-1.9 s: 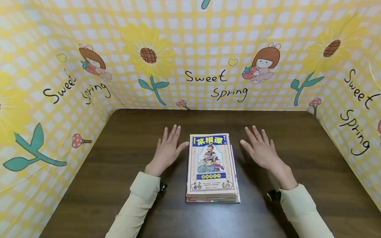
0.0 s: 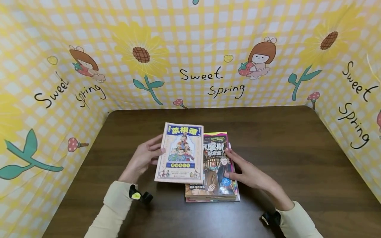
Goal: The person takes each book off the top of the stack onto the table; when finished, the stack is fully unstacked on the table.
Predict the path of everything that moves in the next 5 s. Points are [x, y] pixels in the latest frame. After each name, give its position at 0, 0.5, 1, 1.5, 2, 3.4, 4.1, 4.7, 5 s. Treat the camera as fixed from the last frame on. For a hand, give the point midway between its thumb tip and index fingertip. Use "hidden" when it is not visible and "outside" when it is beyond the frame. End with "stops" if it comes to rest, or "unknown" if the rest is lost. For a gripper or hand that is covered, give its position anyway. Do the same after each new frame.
cream book with blue title banner: [182, 152] [163, 127] [160, 129] [158, 126] [159, 127] [159, 130] stops
dark Sherlock Holmes book with blue badge: [213, 167] [213, 167] [213, 167] [213, 167] [213, 167] [211, 164] [199, 164] [179, 118] [184, 112]
left hand: [158, 141] [141, 120] [140, 122] [138, 125] [142, 128] [184, 159] [172, 154] [153, 116] [159, 112]

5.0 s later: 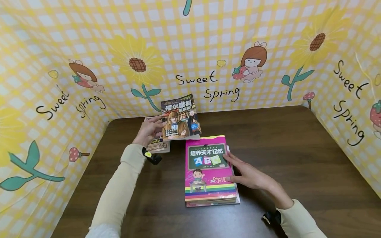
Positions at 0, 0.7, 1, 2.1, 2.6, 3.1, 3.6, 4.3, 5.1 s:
dark Sherlock Holmes book with blue badge: [180, 118] [188, 128] [188, 128] [186, 130] stops
magenta ABC book: [209, 169] [209, 169] [209, 169] [209, 169] [209, 169] [202, 173] [201, 180] [206, 180] [234, 151]
left hand: [157, 119] [168, 127] [169, 129] [180, 155] [183, 163] [182, 164] [182, 169] [182, 170] [184, 175]

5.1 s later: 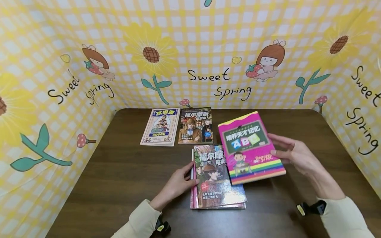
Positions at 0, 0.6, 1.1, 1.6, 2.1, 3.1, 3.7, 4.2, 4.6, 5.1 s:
magenta ABC book: [250, 147] [241, 117] [234, 126] stops
Sherlock Holmes book with red badge: [217, 176] [217, 176] [217, 176] [217, 176] [217, 176] [223, 177] [253, 157] [272, 125] [267, 124] [266, 124]
right hand: [261, 142] [251, 116] [241, 124] [236, 134] [222, 166] [230, 168] [261, 147] [278, 117] [273, 118] [269, 120]

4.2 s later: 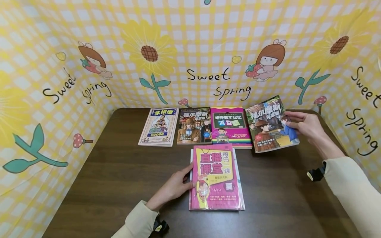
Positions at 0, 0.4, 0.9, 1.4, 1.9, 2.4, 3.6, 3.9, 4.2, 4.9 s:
pink book with yellow title panel: [216, 177] [216, 177] [216, 177] [216, 177] [216, 177] [212, 177] [166, 176] stops
yellow Wimpy Kid book: hidden hidden hidden hidden hidden [234, 182] [234, 182] [234, 182] [227, 175] [230, 181]
left hand: [189, 171] [189, 171] [189, 172] [190, 171] [189, 171] [189, 169] [143, 169] [147, 171] [151, 175] [152, 177]
right hand: [277, 117] [272, 119] [268, 120] [253, 130] [226, 164] [225, 166] [223, 168] [223, 168] [224, 166] [232, 165]

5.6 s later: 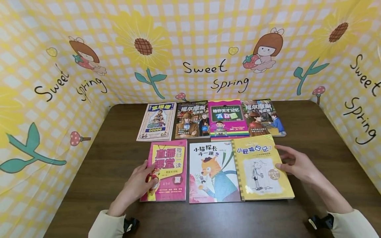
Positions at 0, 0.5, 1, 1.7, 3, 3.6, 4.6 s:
right hand: [267, 155] [272, 158] [269, 161] [232, 176] [230, 182] [234, 170] [236, 166]

